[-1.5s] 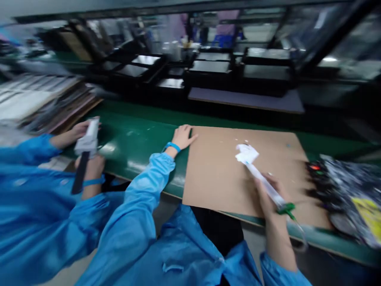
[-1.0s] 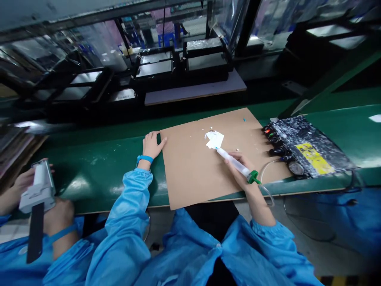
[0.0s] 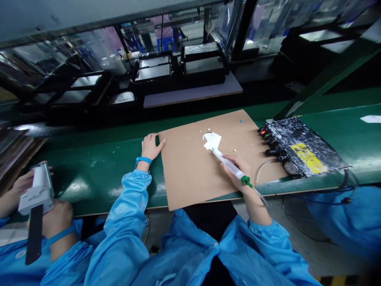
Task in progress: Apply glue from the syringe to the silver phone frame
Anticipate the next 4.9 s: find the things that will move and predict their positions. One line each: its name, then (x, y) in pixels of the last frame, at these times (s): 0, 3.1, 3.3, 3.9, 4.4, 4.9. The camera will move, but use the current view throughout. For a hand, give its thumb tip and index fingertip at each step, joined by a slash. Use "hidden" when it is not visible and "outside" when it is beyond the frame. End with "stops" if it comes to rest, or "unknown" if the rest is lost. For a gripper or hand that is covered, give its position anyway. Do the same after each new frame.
glue syringe with green cap: (231, 167) (233, 165) (233, 163) (237, 164) (229, 163) (216, 165)
silver phone frame: hidden (120, 127) (126, 127) (192, 158) (201, 166) (202, 168)
left hand: (164, 140)/(159, 135) (129, 133)/(114, 132) (133, 133)/(119, 129) (178, 160)/(173, 149) (198, 160)/(191, 150) (195, 160)/(187, 155)
right hand: (221, 164)/(221, 158) (221, 161)/(224, 154) (221, 160)/(225, 154) (223, 160)/(229, 154) (215, 158)/(221, 155) (204, 161)/(212, 160)

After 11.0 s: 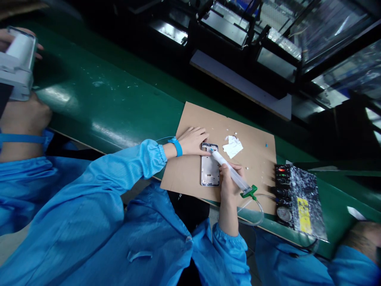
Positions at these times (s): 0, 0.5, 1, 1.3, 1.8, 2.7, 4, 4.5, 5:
left hand: (211, 153)/(204, 144) (210, 153)/(204, 143) (209, 152)/(204, 143) (206, 151)/(204, 144) (206, 151)/(204, 144) (206, 151)/(204, 144) (207, 151)/(204, 144) (207, 151)/(204, 144) (206, 147)/(204, 137)

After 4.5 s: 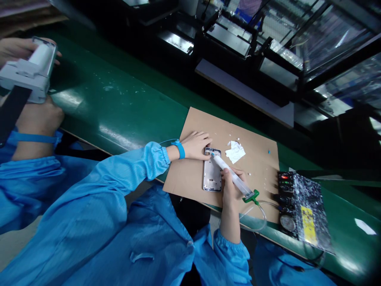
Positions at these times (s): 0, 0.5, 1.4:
glue syringe with green cap: (233, 176) (241, 181) (242, 183)
silver phone frame: (212, 169) (212, 168) (179, 79)
left hand: (210, 156)/(207, 149) (209, 151)/(207, 142) (182, 106)/(181, 103)
right hand: (226, 168)/(229, 171) (230, 167)/(234, 171) (236, 170)/(236, 171)

